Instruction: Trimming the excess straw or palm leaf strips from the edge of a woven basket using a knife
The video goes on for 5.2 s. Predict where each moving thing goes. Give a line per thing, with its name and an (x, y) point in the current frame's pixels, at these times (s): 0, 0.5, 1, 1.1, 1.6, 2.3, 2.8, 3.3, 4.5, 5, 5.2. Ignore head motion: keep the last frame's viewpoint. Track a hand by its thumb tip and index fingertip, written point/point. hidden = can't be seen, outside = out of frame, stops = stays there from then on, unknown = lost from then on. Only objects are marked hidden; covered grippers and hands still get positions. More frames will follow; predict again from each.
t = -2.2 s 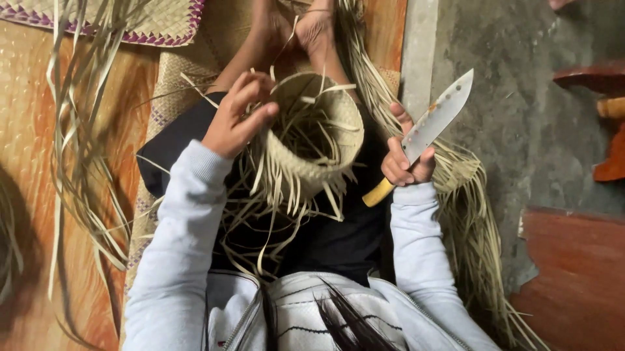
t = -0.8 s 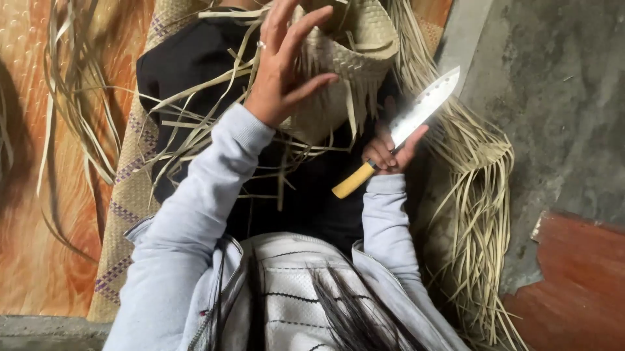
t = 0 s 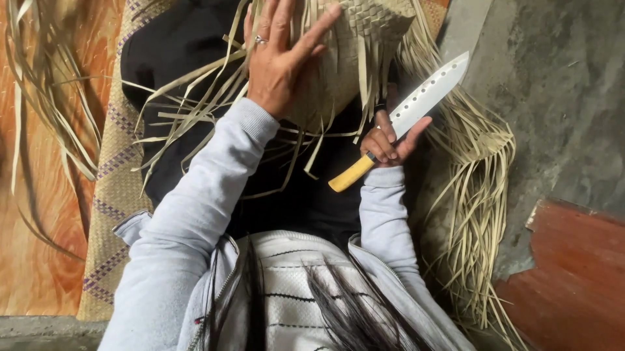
woven palm leaf basket: (342, 54) (350, 57) (341, 56) (340, 53) (352, 62) (341, 52) (345, 52) (354, 47) (357, 72) (373, 89) (364, 93)
yellow-handled knife: (400, 122) (446, 95) (395, 125) (383, 143) (438, 47) (415, 22) (440, 20) (452, 32) (422, 141) (393, 146) (385, 152)
left hand: (321, 39)/(334, 17) (333, 73)/(350, 49) (364, 21)/outside (367, 23)/(376, 5) (369, 59)/outside (349, 59)/outside (353, 69)/(380, 47) (345, 91)/(372, 61) (288, 91)/(304, 82) outside (424, 3)/(431, 16)
right hand: (430, 124)/(402, 99) (448, 124)/(428, 76) (419, 127)/(382, 114) (403, 122)/(376, 128) (403, 61)/(424, 41) (375, 41)/(394, 18) (402, 43)/(415, 44) (422, 36)/(427, 42) (417, 125)/(418, 139) (385, 142)/(390, 136) (383, 144)/(382, 136)

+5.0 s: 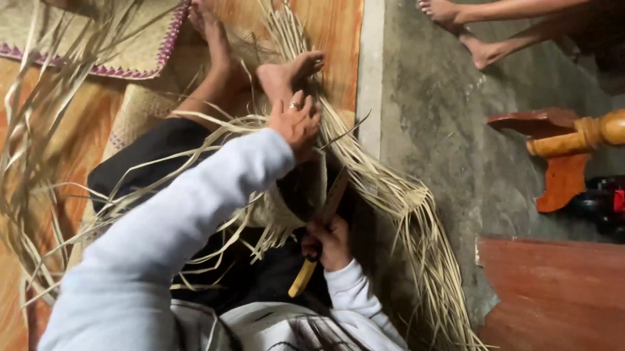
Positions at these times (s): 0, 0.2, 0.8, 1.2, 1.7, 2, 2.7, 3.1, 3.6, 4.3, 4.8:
woven palm leaf basket: (288, 190) (286, 192) (270, 214) (248, 195) (240, 178) (257, 181) (254, 188) (249, 161) (248, 181) (274, 175) (267, 172)
yellow-handled knife: (320, 229) (315, 236) (359, 242) (361, 243) (344, 229) (341, 227) (335, 225) (333, 227) (343, 220) (330, 225) (312, 207)
left hand: (311, 119)/(316, 82) (312, 121)/(321, 127) (310, 201)/(321, 184) (281, 180)/(279, 175) (239, 58)/(211, 58) (233, 110)/(205, 104) (277, 213)/(251, 210) (303, 133)/(285, 142) (246, 200)/(220, 160) (287, 207)/(242, 176) (282, 211)/(269, 188)
right hand: (312, 228)/(316, 222) (311, 230)/(309, 224) (370, 228)/(362, 224) (365, 231)/(362, 231) (349, 214)/(344, 221) (347, 208)/(337, 223) (340, 201)/(333, 207) (342, 206)/(334, 209) (357, 197)/(347, 193) (325, 235)/(327, 194) (311, 214)/(312, 189)

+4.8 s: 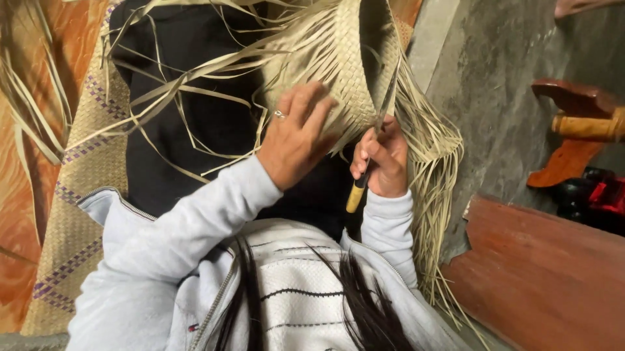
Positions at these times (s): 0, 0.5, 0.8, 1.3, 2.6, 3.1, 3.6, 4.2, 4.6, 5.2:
woven palm leaf basket: (332, 73) (317, 67) (318, 64) (317, 56) (326, 64) (330, 63) (326, 64) (331, 67) stops
yellow-handled knife: (374, 137) (364, 133) (336, 127) (338, 116) (335, 118) (337, 115) (329, 117) (334, 114) (336, 111) (332, 116)
left hand: (337, 131)/(333, 98) (338, 116)/(334, 110) (335, 120)/(335, 117) (336, 102)/(339, 105) (332, 106)/(338, 106) (333, 101)/(336, 97) (324, 103)/(326, 97) (324, 112)/(332, 100) (326, 112)/(337, 92) (321, 111)/(330, 97)
right hand: (370, 145)/(382, 114) (359, 149)/(373, 112) (330, 138)/(368, 91) (328, 126)/(372, 85) (327, 133)/(367, 84) (331, 133)/(367, 80) (327, 136)/(355, 87) (327, 130)/(360, 81) (332, 133)/(358, 86) (328, 140)/(356, 81)

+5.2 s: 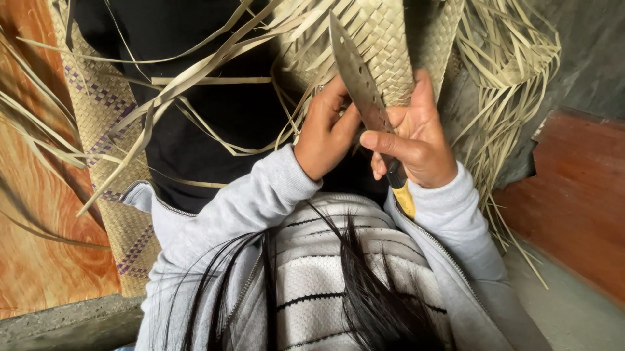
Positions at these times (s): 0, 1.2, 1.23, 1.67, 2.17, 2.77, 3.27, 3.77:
woven palm leaf basket: (366, 47) (369, 50) (370, 50) (385, 35) (386, 27) (402, 35) (368, 31) (333, 21)
yellow-handled knife: (374, 114) (377, 105) (377, 105) (407, 98) (351, 125) (401, 125) (387, 147) (363, 117)
left hand: (360, 107)/(372, 85) (362, 106)/(371, 71) (361, 105)/(374, 74) (230, 49)/(232, 34) unknown
right hand: (370, 145)/(410, 59) (373, 140)/(420, 62) (373, 140)/(422, 61) (399, 121)/(454, 57) (338, 148)/(368, 88) (383, 153)/(398, 54) (371, 163)/(429, 67) (350, 133)/(390, 73)

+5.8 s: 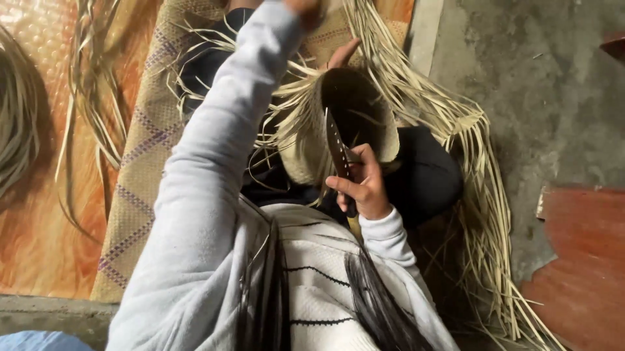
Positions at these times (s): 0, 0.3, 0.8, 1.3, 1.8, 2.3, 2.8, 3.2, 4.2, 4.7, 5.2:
woven palm leaf basket: (339, 125) (338, 128) (339, 118) (330, 126) (325, 128) (324, 131) (328, 133) (327, 134) (327, 124) (326, 117) (330, 117)
yellow-handled knife: (341, 168) (366, 160) (359, 170) (368, 163) (346, 181) (352, 174) (350, 170) (347, 169) (356, 153) (379, 149) (351, 169)
right hand: (329, 179)/(350, 160) (354, 163)/(370, 150) (349, 176)/(370, 145) (357, 178)/(372, 143) (339, 192)/(359, 141) (344, 180)/(365, 138) (342, 177)/(360, 139) (337, 181)/(369, 134) (348, 142)/(359, 114) (358, 171)/(371, 140) (344, 179)/(367, 144)

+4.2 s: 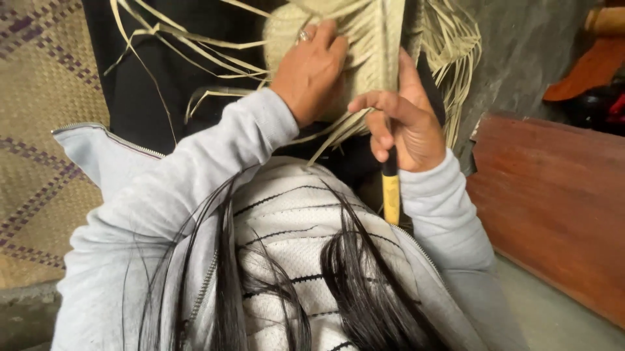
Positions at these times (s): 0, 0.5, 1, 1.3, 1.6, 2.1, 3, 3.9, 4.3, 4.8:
woven palm leaf basket: (347, 54) (351, 45) (351, 42) (362, 46) (362, 53) (362, 52) (392, 58) (370, 54) (382, 62) (411, 55)
yellow-handled knife: (389, 107) (428, 111) (371, 122) (373, 117) (374, 117) (378, 115) (387, 127) (395, 121) (397, 127) (419, 158)
left hand: (341, 75)/(337, 59) (353, 141)/(354, 110) (380, 115)/(375, 114) (369, 99)/(364, 102) (366, 98)/(366, 102) (368, 99)/(369, 99) (368, 108)/(378, 104) (245, 154)/(241, 149) unknown
right hand: (384, 93)/(396, 44) (394, 138)/(421, 97) (364, 138)/(391, 85) (362, 132)/(396, 82) (363, 129)/(390, 84) (371, 129)/(397, 72) (373, 140)/(399, 86) (387, 135)/(407, 79) (390, 154)/(419, 87) (408, 154)/(434, 74)

